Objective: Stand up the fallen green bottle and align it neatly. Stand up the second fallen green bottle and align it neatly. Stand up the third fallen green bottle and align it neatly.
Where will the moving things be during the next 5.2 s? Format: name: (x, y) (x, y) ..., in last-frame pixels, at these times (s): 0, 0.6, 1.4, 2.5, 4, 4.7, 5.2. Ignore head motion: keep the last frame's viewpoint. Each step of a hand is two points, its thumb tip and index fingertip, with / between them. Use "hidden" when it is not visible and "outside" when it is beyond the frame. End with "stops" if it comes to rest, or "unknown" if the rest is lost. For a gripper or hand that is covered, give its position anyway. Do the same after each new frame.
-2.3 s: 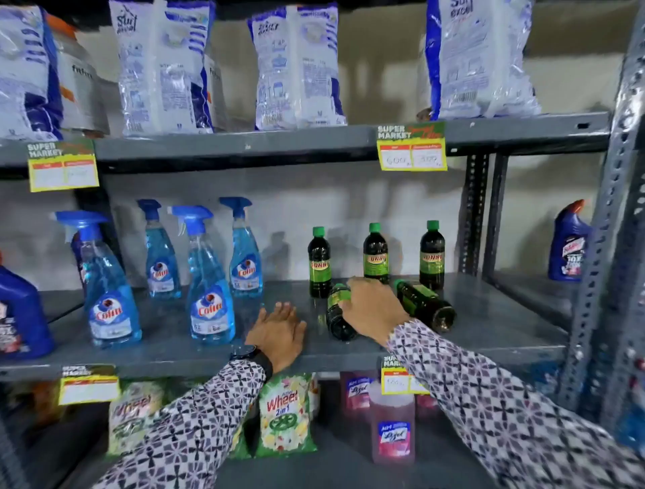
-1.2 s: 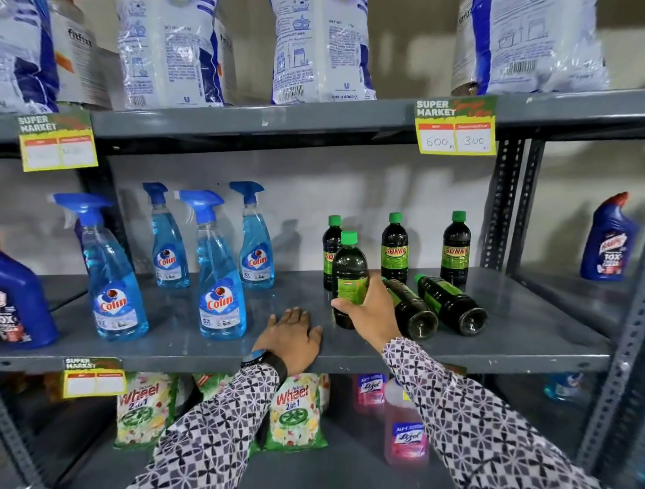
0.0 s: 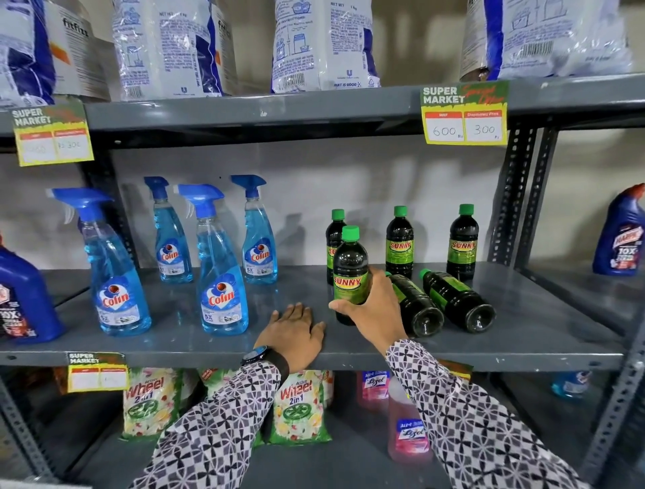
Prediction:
dark Sunny bottle with green cap: (351, 277) (351, 292) stops
dark Sunny bottle with green cap: (413, 305) (413, 305) (411, 306) (407, 277) (421, 293) stops
dark Sunny bottle with green cap: (457, 300) (457, 300) (457, 300) (457, 300) (457, 300) (459, 303) (457, 265)
right hand: (327, 305)/(360, 274) (337, 326)/(359, 286) (386, 303)/(409, 290) (398, 303)/(415, 268) (399, 323)/(426, 291) (447, 293)/(463, 296) (445, 282)/(467, 277)

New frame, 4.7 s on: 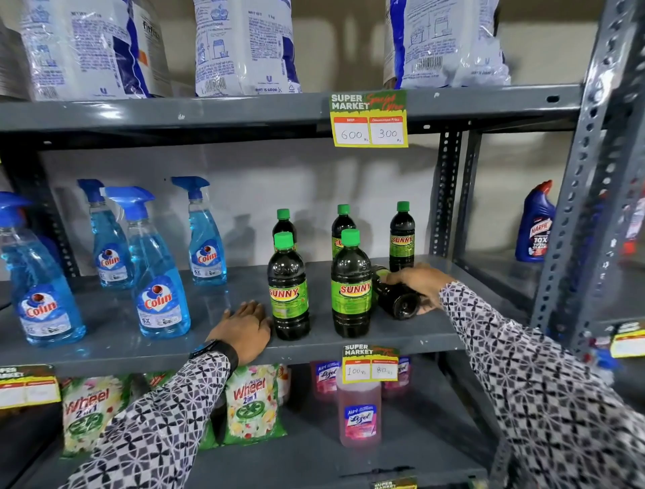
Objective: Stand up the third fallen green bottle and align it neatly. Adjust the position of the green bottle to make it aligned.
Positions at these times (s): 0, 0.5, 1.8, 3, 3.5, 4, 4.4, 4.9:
dark Sunny bottle with green cap: (352, 285) (352, 285) (352, 285) (352, 285) (352, 285) (352, 285) (352, 285) (365, 284)
dark Sunny bottle with green cap: (395, 293) (392, 257) (399, 266) (412, 279) stops
left hand: (268, 317)/(262, 301) (268, 315)/(264, 301) (267, 316)/(263, 302) (270, 320)/(270, 293) (269, 332)/(267, 308) (260, 322)/(255, 300) (339, 322)/(317, 289) (358, 323)/(350, 285)
right hand: (380, 283)/(396, 286) (376, 273)/(398, 268) (380, 294)/(405, 266) (295, 324)/(312, 284) (289, 330)/(298, 290) (309, 332)/(312, 294) (361, 323)/(380, 288) (374, 323)/(376, 284)

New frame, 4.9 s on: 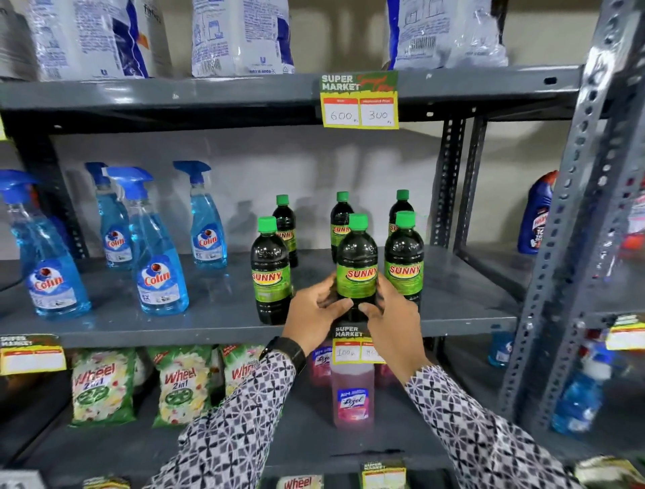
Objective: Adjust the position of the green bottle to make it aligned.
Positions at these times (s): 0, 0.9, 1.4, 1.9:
dark Sunny bottle with green cap: (404, 263) (408, 265) (437, 263) (435, 264)
left hand: (348, 305)/(342, 269) (404, 297)/(390, 275) (438, 296)/(425, 260) (434, 300)/(416, 262)
right hand: (364, 307)/(368, 269) (415, 299)/(420, 265) (447, 298)/(450, 261) (446, 303)/(449, 263)

